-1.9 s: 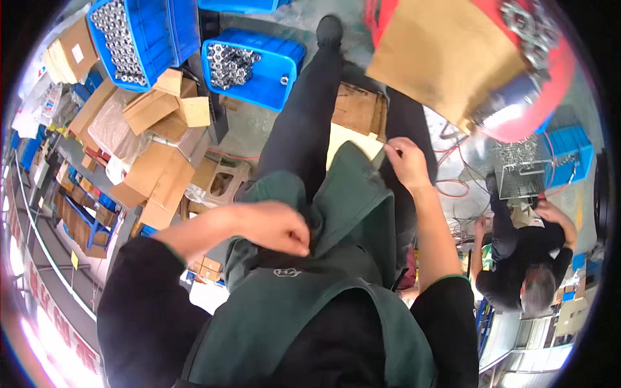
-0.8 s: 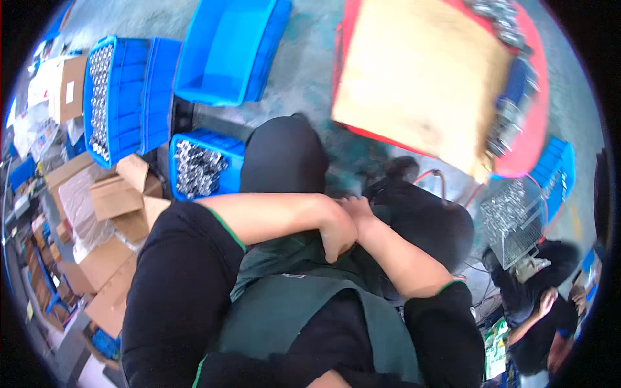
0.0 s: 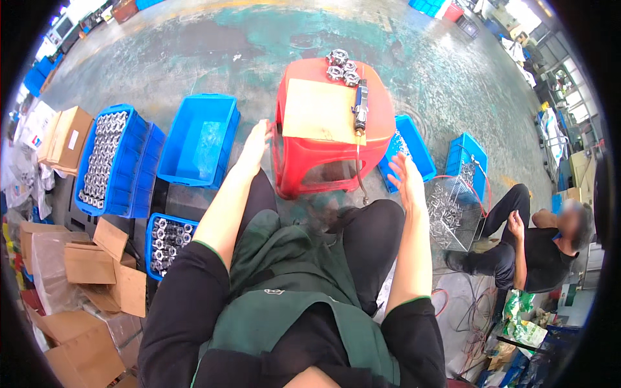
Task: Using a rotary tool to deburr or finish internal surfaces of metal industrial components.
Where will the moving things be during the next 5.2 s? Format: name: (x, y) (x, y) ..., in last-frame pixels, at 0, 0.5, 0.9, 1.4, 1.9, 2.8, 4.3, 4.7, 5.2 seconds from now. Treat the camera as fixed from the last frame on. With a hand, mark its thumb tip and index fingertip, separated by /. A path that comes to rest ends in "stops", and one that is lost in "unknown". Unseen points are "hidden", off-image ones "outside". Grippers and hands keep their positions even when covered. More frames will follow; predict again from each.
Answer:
red plastic stool: (332, 124) (328, 120) (319, 125) (323, 128) (320, 133) stops
blue pneumatic filing tool: (361, 105) (361, 105) (361, 105) (361, 105) (357, 116) (449, 174) (362, 214) (355, 208) (344, 209)
shiny metal hex fitting: (335, 73) (335, 73) (335, 73) (335, 73) (335, 73) (335, 73) (317, 138) (205, 160) hidden
left hand: (261, 120)/(266, 119) (279, 117)/(279, 113) (286, 121)/(277, 116) (277, 130)/(263, 120) (253, 135)/(241, 123) (283, 149)/(274, 125) (322, 146)/(321, 142) (208, 161)/(202, 155) (213, 196)/(211, 186)
right hand: (404, 157)/(395, 153) (402, 127)/(390, 126) (403, 136)/(393, 139) (394, 142)/(381, 147) (348, 123)/(365, 121) (444, 189)/(447, 182) (380, 206)/(365, 206) (374, 200)/(364, 202) (366, 203)/(361, 204)

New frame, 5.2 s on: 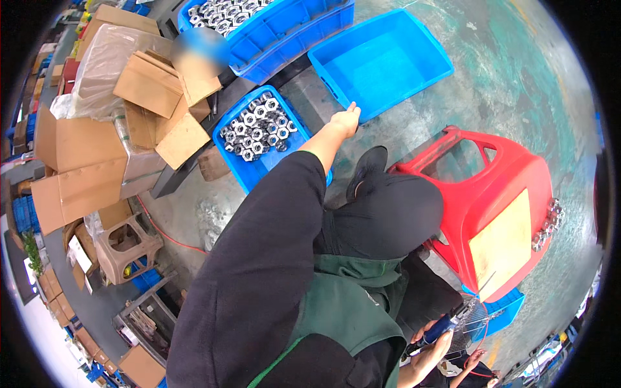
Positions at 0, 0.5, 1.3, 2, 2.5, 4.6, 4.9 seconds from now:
blue pneumatic filing tool: (440, 328) (443, 319) (436, 328) (434, 328) (435, 315) (439, 304) (436, 310)
shiny metal hex fitting: hidden hidden hidden hidden (359, 117) (483, 266) (485, 269)
empty blue plastic bin: (381, 64) (369, 74) (366, 83) (358, 84) stops
left hand: (349, 126)/(355, 114) (334, 136)/(342, 125) (332, 149)/(347, 142) (334, 145)/(350, 134) (363, 118)/(361, 108) (479, 261)/(485, 260) (479, 262)/(486, 261)
right hand: (450, 333)/(445, 315) (451, 324)/(446, 306) (445, 332)/(441, 316) (446, 332)/(443, 316) (445, 325)/(442, 312) (444, 314)/(459, 299) (442, 317)/(459, 302)

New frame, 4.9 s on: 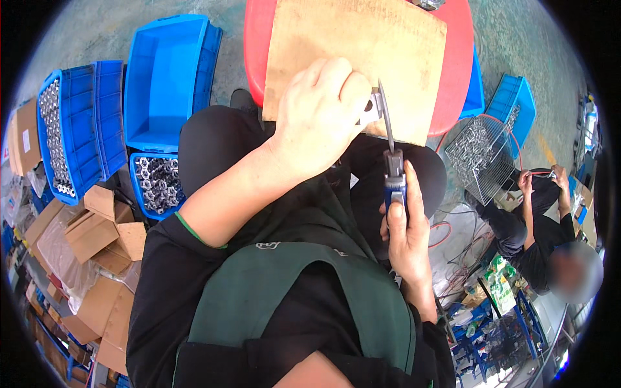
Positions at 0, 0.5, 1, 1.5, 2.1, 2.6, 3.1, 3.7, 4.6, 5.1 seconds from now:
blue pneumatic filing tool: (395, 190) (409, 184) (392, 163) (393, 164) (396, 186) (409, 183) (390, 204) (391, 190) (389, 197) (398, 159)
left hand: (362, 104)/(353, 99) (362, 98)/(357, 88) (363, 102)/(356, 94) (362, 101)/(358, 92) (360, 102)/(354, 91) (358, 100)/(357, 77) (351, 101)/(346, 90) (354, 108)/(353, 91) (351, 101)/(345, 92) (352, 99)/(348, 86)
right hand: (394, 202)/(406, 165) (406, 196)/(424, 157) (393, 176)/(406, 136) (394, 180)/(407, 141) (398, 194)/(408, 156) (412, 194)/(423, 155) (390, 216)/(402, 179) (394, 201)/(403, 164) (392, 206)/(402, 171) (402, 171)/(409, 133)

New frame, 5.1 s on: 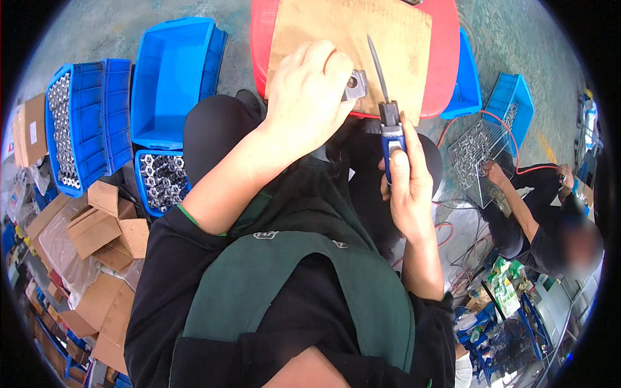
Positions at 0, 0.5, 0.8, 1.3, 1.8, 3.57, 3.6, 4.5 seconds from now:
blue pneumatic filing tool: (393, 142) (395, 177) (388, 171) (388, 175) (392, 133) (397, 167) (396, 167) (386, 172)
left hand: (346, 85)/(341, 70) (347, 76)/(340, 67) (348, 81)/(341, 73) (351, 81)/(341, 76) (352, 79)/(343, 72) (340, 97)/(335, 74) (339, 99)/(335, 76) (347, 106)/(350, 74)
right hand: (396, 151)/(402, 117) (398, 185)/(408, 149) (390, 179)/(399, 144) (391, 183)/(397, 149) (394, 146)/(402, 109) (400, 175)/(408, 141) (400, 176)/(407, 142) (390, 181)/(395, 146)

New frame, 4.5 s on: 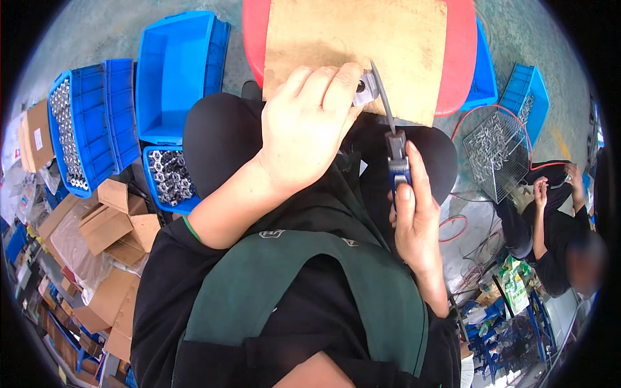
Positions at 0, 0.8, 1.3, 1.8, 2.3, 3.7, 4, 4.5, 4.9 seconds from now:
blue pneumatic filing tool: (399, 173) (398, 133) (402, 183) (403, 181) (422, 160) (408, 144) (420, 153) (416, 188) (410, 151)
shiny metal hex fitting: (365, 88) (372, 88) (366, 87) (367, 88) (370, 81) (378, 85) (381, 83) (380, 79) (381, 84)
left hand: (356, 102)/(358, 68) (357, 102)/(365, 67) (352, 102)/(358, 67) (354, 104)/(359, 67) (364, 99)/(367, 64) (365, 98)/(370, 70) (372, 100)/(373, 71) (369, 91)/(366, 66) (366, 97)/(369, 74)
right hand: (403, 183)/(409, 145) (407, 149)/(410, 109) (409, 174)/(415, 136) (406, 172)/(410, 134) (424, 170)/(434, 130) (410, 153)/(418, 116) (422, 162)/(435, 123) (417, 198)/(428, 161) (412, 159)/(421, 122)

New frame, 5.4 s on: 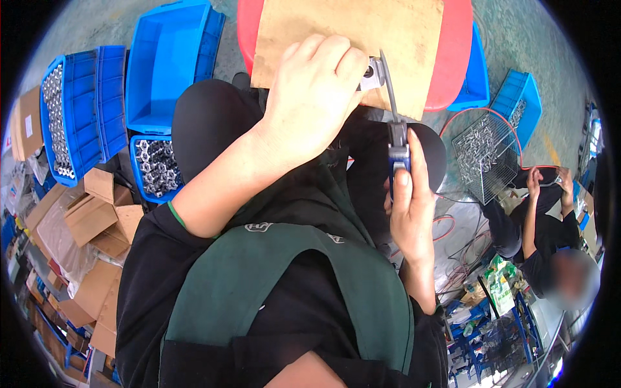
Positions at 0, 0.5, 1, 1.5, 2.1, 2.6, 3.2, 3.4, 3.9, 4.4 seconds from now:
blue pneumatic filing tool: (399, 161) (412, 163) (401, 142) (403, 126) (409, 179) (403, 144) (431, 173) (441, 183) (432, 168) (400, 184)
shiny metal hex fitting: (372, 74) (372, 69) (372, 72) (376, 74) (376, 67) (376, 77) (393, 182) (389, 198) (371, 93) (358, 67)
left hand: (357, 89)/(362, 64) (361, 83)/(360, 59) (359, 86)/(359, 61) (360, 86)/(365, 62) (367, 77)/(360, 54) (362, 84)/(362, 65) (377, 190)/(390, 186) (371, 196)/(407, 173) (362, 111)/(364, 73) (346, 80)/(347, 50)
right hand: (403, 168)/(411, 132) (417, 170)/(422, 135) (405, 152)/(412, 115) (406, 137)/(417, 100) (411, 188)/(422, 151) (407, 153)/(415, 116) (396, 196)/(423, 140) (398, 207)/(427, 153) (430, 188)/(443, 132) (396, 198)/(415, 156)

